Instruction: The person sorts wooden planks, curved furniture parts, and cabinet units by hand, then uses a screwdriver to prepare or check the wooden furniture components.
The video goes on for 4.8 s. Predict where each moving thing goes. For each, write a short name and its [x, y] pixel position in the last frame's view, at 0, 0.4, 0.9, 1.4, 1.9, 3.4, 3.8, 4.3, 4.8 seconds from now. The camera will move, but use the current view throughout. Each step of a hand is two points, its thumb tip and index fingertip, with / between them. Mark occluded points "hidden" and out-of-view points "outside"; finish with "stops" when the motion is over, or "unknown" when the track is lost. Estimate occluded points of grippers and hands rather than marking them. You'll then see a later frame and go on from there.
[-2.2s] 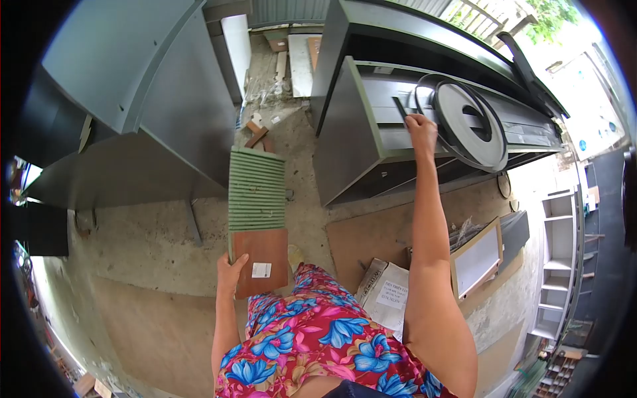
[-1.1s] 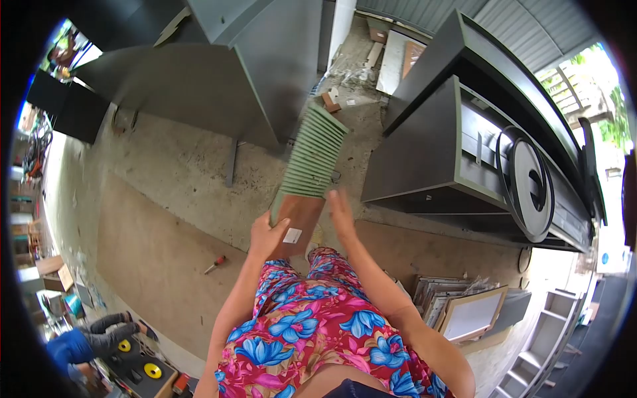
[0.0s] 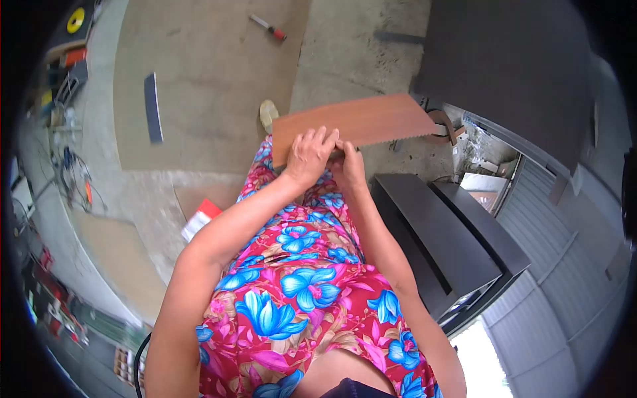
brown wood-grain panel with green grooved section: [353, 122] [342, 122] [356, 122] [341, 110] [354, 110] [323, 113] [303, 118] [288, 117] [265, 119]
left hand: [326, 149]/[333, 131] [311, 149]/[323, 130] [322, 146]/[335, 127] [334, 122]/[330, 118] [345, 114]/[340, 115] [315, 121]/[306, 120] [293, 129]/[285, 129] [277, 132]/[275, 134] [256, 134]/[255, 140]
right hand: [341, 143]/[331, 142] [330, 136]/[319, 138] [345, 131]/[335, 136] [354, 142]/[349, 145] [358, 148]/[344, 151] [340, 147]/[332, 151] [327, 148]/[322, 154] [318, 141]/[316, 149] [297, 130]/[300, 138]

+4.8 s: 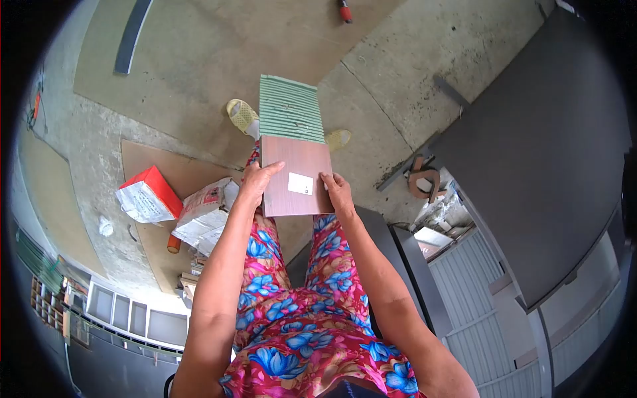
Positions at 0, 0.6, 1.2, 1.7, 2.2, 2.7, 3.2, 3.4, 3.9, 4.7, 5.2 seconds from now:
brown wood-grain panel with green grooved section: [294, 142] [240, 124] [249, 94] [252, 80] [254, 82] [254, 87] [255, 86] [255, 85] [254, 84] [254, 86] [239, 88]
screwdriver with red and black handle: [343, 8] [343, 8] [343, 8] [340, 2] [340, 5] outside outside outside outside outside [274, 36]
left hand: [282, 163]/[273, 159] [238, 148]/[239, 149] [264, 114]/[262, 118] [268, 98]/[269, 106] [270, 97]/[272, 108] [271, 102]/[269, 110] [270, 100]/[271, 109] [270, 99]/[271, 109] [270, 99]/[271, 108] [270, 102]/[269, 110] [254, 105]/[256, 109]
right hand: [323, 173]/[320, 177] [285, 131]/[293, 132] [330, 50]/[337, 48] [350, 10]/[361, 7] [344, 16]/[349, 17] [353, 6]/[360, 7] outside outside outside [362, 2]/[374, 6] [285, 50]/[290, 49]

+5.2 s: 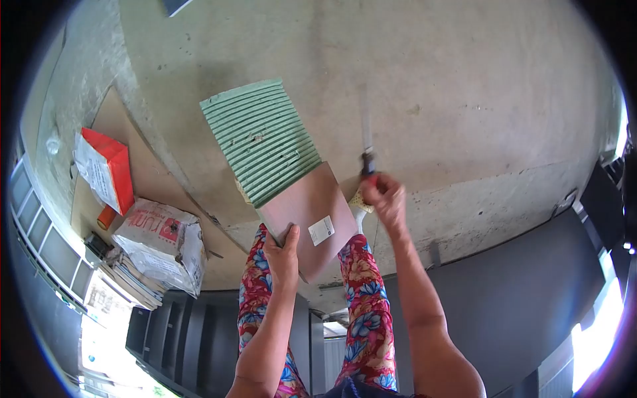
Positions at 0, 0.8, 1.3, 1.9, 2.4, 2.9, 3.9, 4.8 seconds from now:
brown wood-grain panel with green grooved section: [286, 180] [185, 191] [137, 197] [183, 190] [199, 181] [199, 185] [99, 285] [147, 371]
screwdriver with red and black handle: [368, 154] [204, 232] [169, 224] [212, 219] [224, 220] [225, 219] [132, 317] [186, 392]
narrow dark gray plank: [176, 6] [176, 6] [176, 6] [176, 6] outside [184, 46] [91, 342] outside
left hand: [294, 226]/[289, 223] [202, 233]/[209, 228] [150, 230]/[162, 229] [196, 217]/[206, 215] [206, 212]/[214, 210] [208, 213]/[215, 213] [130, 335]/[132, 314] [182, 397]/[178, 384]
right hand: [367, 183]/[368, 179] [227, 261]/[213, 232] [184, 254]/[169, 227] [192, 86]/[195, 81] outside [211, 37]/[197, 11] [89, 311]/[75, 279] [127, 380]/[127, 378]

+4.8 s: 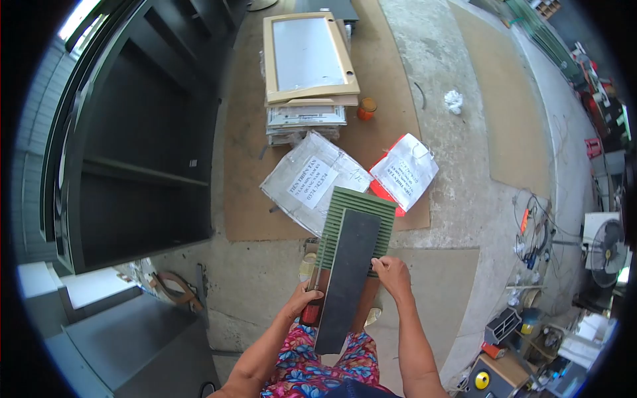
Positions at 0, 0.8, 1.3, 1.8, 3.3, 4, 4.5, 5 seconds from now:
brown wood-grain panel with green grooved section: [348, 261] [399, 239] [471, 225] [489, 189] [522, 76] [521, 4] outside outside
screwdriver with red and black handle: [316, 291] [371, 281] [454, 258] [483, 212] [524, 85] [520, 7] outside outside
narrow dark gray plank: [346, 280] [401, 259] [475, 244] [495, 199] [529, 81] [531, 10] outside outside
left hand: [320, 294]/[324, 285] [377, 274]/[377, 267] [458, 253]/[456, 254] [486, 205]/[482, 204] [525, 82]/[521, 84] [521, 4]/[519, 6] outside outside
right hand: [376, 260]/[378, 269] [430, 271]/[425, 281] [494, 266]/[490, 274] [510, 226]/[507, 236] [533, 98]/[533, 103] [529, 11]/[530, 18] outside outside

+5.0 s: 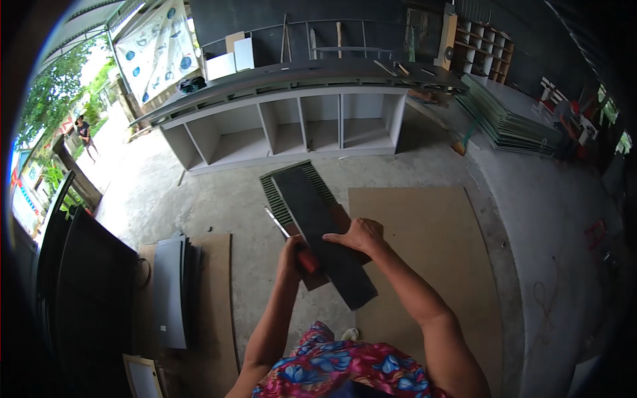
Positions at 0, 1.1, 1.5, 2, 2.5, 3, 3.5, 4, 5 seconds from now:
brown wood-grain panel with green grooved section: [311, 221] [374, 116] [388, 112] [376, 102] [374, 97] [384, 92] [398, 89] [382, 78] [363, 68]
screwdriver with red and black handle: [298, 247] [362, 126] [377, 119] [368, 109] [366, 105] [378, 98] [392, 95] [379, 86] [357, 73]
narrow dark gray plank: [322, 237] [376, 124] [390, 118] [378, 107] [376, 102] [386, 97] [400, 93] [386, 83] [365, 72]
left hand: [296, 236]/[305, 237] [361, 120]/[365, 124] [376, 113]/[380, 118] [368, 104]/[372, 108] [366, 101]/[369, 105] [376, 95]/[381, 98] [391, 92]/[395, 95] [377, 82]/[381, 85] [357, 71]/[359, 72]
right hand: [328, 238]/[358, 229] [396, 113]/[394, 127] [410, 110]/[407, 120] [404, 106]/[401, 113] [401, 103]/[399, 109] [410, 101]/[408, 104] [414, 89]/[413, 94] [402, 85]/[404, 90] [378, 76]/[379, 80]

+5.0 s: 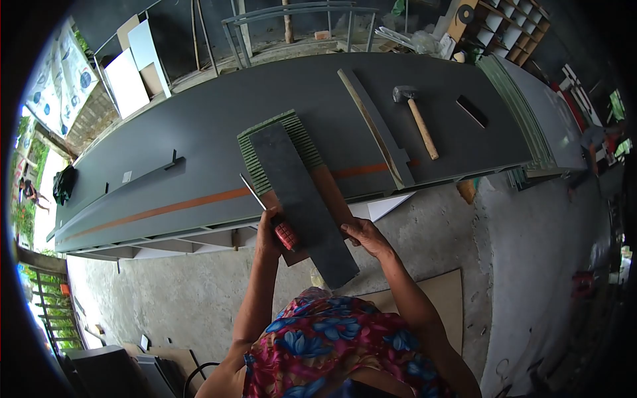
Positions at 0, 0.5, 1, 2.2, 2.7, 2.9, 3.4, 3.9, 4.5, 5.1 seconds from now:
brown wood-grain panel with green grooved section: [295, 183] [296, 182] [299, 184] [419, 239] [502, 297] [504, 315] [498, 353] outside outside outside
screwdriver with red and black handle: [276, 219] [274, 218] [275, 218] [375, 270] [472, 308] [481, 311] [487, 340] [475, 393] outside outside
narrow dark gray plank: [302, 204] [301, 204] [302, 204] [410, 265] [487, 313] [490, 325] [486, 358] outside outside outside
left hand: [273, 209]/[281, 211] [272, 206]/[279, 209] [274, 205]/[282, 210] [379, 262]/[381, 265] [485, 302]/[482, 299] [492, 307]/[488, 308] [495, 341]/[488, 343] [482, 394]/[474, 396] outside outside
right hand: [344, 227]/[346, 232] [357, 211]/[353, 221] [374, 213]/[366, 215] [436, 296]/[428, 306] [474, 349]/[461, 345] [472, 360]/[458, 356] [463, 385]/[448, 382] outside outside outside

